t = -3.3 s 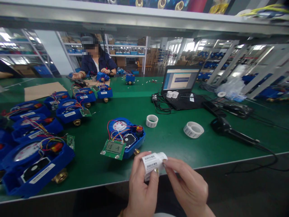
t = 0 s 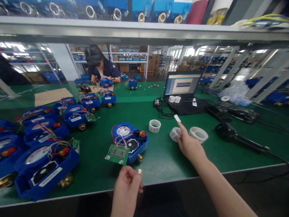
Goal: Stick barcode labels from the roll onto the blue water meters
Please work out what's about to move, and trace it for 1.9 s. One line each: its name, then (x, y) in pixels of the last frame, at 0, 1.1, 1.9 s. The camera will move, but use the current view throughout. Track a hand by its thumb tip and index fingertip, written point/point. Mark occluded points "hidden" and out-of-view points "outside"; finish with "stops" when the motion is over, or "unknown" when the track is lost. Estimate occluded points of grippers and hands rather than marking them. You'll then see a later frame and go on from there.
white barcode label roll: (176, 134) (184, 133) (184, 133)
white barcode sticker: (177, 119) (135, 142) (135, 139)
left hand: (140, 168)/(134, 176) (126, 140)/(129, 146) (125, 140)/(129, 146)
right hand: (181, 138)/(181, 124) (142, 138)/(140, 139) (142, 133)/(140, 136)

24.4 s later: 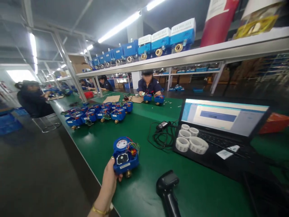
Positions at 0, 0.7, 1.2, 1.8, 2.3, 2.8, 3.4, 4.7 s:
blue water meter with open top: (126, 157) (122, 165) (118, 164) stops
green circuit board with LCD: hidden hidden hidden (115, 161) (117, 163) (117, 170) (117, 172) (118, 174)
left hand: (114, 157)/(117, 163) (107, 164)/(113, 170) unknown

